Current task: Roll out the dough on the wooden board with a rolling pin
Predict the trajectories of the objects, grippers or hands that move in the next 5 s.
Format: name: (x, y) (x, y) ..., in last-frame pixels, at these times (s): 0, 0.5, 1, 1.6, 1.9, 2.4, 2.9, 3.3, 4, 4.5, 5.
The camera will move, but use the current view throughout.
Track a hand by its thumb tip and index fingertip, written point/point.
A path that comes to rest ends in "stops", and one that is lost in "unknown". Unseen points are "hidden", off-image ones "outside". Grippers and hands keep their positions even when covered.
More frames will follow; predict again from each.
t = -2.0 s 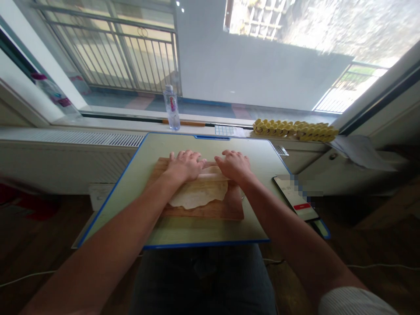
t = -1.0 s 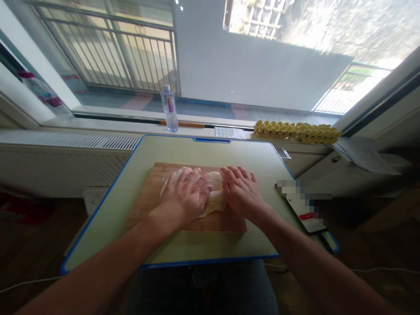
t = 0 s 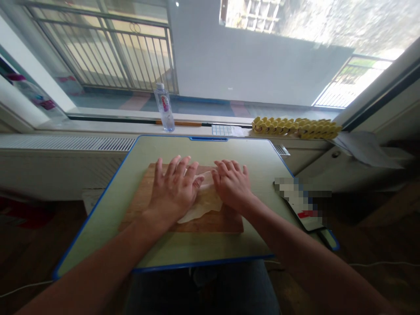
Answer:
wooden rolling pin: (202, 187) (201, 170) (201, 182) (201, 180) (200, 172) (202, 175) (202, 172) (202, 170) (202, 172) (202, 173) (202, 196)
left hand: (203, 181)/(199, 167) (201, 176)/(196, 163) (203, 184)/(199, 167) (201, 182)/(198, 165) (198, 156)/(192, 147) (199, 161)/(195, 151) (199, 174)/(197, 163) (200, 154)/(196, 148) (198, 166)/(196, 156) (202, 167)/(197, 159) (200, 206)/(200, 184)
right hand: (215, 171)/(216, 163) (209, 163)/(212, 156) (210, 169)/(213, 158) (210, 172)/(210, 160) (207, 158)/(212, 148) (208, 162)/(211, 149) (208, 171)/(209, 160) (207, 156)/(212, 147) (207, 163)/(211, 153) (206, 164)/(211, 154) (211, 204)/(217, 180)

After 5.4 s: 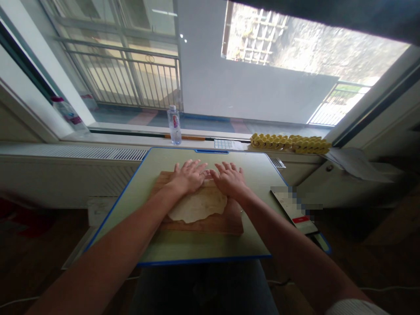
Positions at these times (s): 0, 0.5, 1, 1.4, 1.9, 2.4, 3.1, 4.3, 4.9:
wooden rolling pin: (207, 181) (208, 182) (208, 208) (208, 200) (205, 188) (207, 208) (205, 205) (205, 189) (205, 203)
left hand: (208, 171)/(205, 163) (206, 176)/(204, 168) (206, 229)/(204, 204) (211, 218)/(203, 193) (206, 187)/(198, 176) (212, 238)/(202, 207) (206, 225)/(197, 198) (203, 184)/(195, 172) (201, 222)/(195, 196)
right hand: (211, 170)/(215, 163) (215, 175)/(217, 167) (220, 226)/(224, 201) (217, 206)/(223, 188) (211, 182)/(217, 173) (222, 222)/(225, 198) (216, 215)/(221, 194) (211, 181)/(219, 172) (215, 218)/(222, 195)

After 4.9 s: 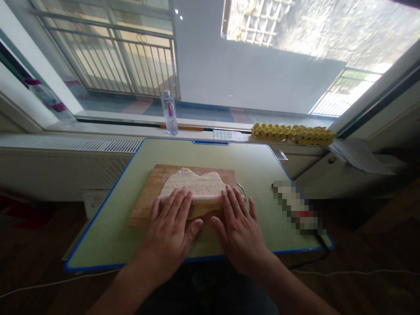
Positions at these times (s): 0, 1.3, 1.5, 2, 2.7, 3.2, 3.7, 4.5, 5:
wooden rolling pin: (203, 200) (204, 187) (202, 207) (204, 175) (204, 173) (201, 202) (202, 196) (242, 176) (244, 178)
left hand: (199, 221)/(193, 193) (201, 190)/(196, 174) (200, 236)/(195, 203) (204, 171)/(199, 164) (204, 165)/(200, 158) (198, 229)/(190, 197) (198, 196)/(192, 178) (174, 175)/(173, 166) (182, 172)/(182, 169)
right hand: (214, 216)/(221, 191) (210, 188)/(217, 173) (213, 235)/(218, 203) (209, 172)/(217, 165) (209, 165)/(217, 159) (210, 228)/(217, 199) (209, 201)/(213, 183) (242, 181)/(244, 182) (239, 175)/(242, 173)

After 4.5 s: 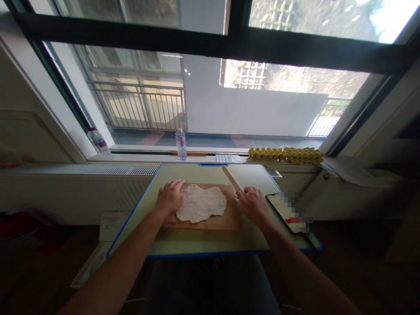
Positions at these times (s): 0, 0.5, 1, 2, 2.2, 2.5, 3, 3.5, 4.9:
left hand: (185, 189)/(184, 182) (191, 186)/(191, 185) (196, 187)/(195, 190) (201, 183)/(198, 187) stops
right hand: (239, 192)/(241, 194) (237, 187)/(240, 187) (203, 190)/(201, 186) (206, 190)/(205, 189) (208, 191)/(208, 191) (209, 191)/(208, 189) (209, 190)/(207, 189) (212, 192)/(210, 190) (213, 190)/(213, 193)

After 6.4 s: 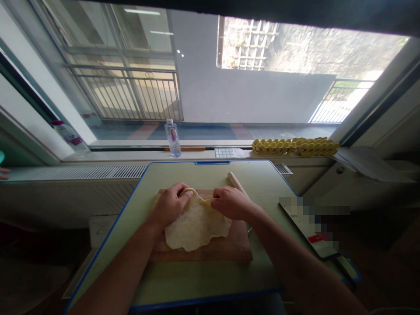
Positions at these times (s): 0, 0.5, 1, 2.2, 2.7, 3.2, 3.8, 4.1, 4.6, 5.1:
left hand: (192, 193)/(190, 195) (193, 191)/(190, 194) (193, 191)/(190, 194) (193, 190)/(189, 192) (195, 196)/(190, 193) (197, 207)/(194, 206) (198, 204)/(192, 204) stops
right hand: (215, 201)/(216, 204) (211, 204)/(209, 201) (209, 203)/(207, 204) (206, 210)/(204, 207) (207, 212)/(208, 210) (210, 211)/(214, 209) (210, 211)/(214, 210) (214, 211)/(217, 207) (218, 210)/(218, 207) (220, 209)/(220, 210)

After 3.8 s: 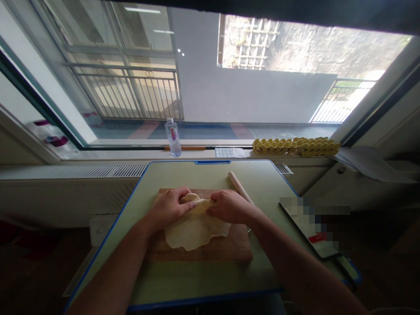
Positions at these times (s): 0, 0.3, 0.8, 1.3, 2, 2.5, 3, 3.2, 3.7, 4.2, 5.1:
flat sheet of dough: (196, 222) (196, 222) (197, 221) (197, 220) (197, 221) (197, 221) (197, 221) (197, 221) (203, 227) (192, 215) (191, 210)
left hand: (198, 203)/(193, 204) (198, 202)/(191, 203) (197, 201)/(191, 202) (198, 201)/(191, 202) (198, 200)/(190, 201) (196, 199)/(190, 200) (194, 194)/(190, 189) (194, 194)/(192, 189) (212, 212)/(209, 212) (221, 231)/(210, 231) (224, 227)/(235, 219)
right hand: (210, 210)/(214, 209) (214, 211)/(218, 207) (218, 210)/(218, 207) (220, 209)/(220, 209) (220, 213)/(221, 211) (222, 213)/(222, 212) (217, 215)/(220, 212) (219, 224)/(224, 216) (218, 219)/(216, 214) (208, 208)/(216, 201) (228, 196)/(224, 193)

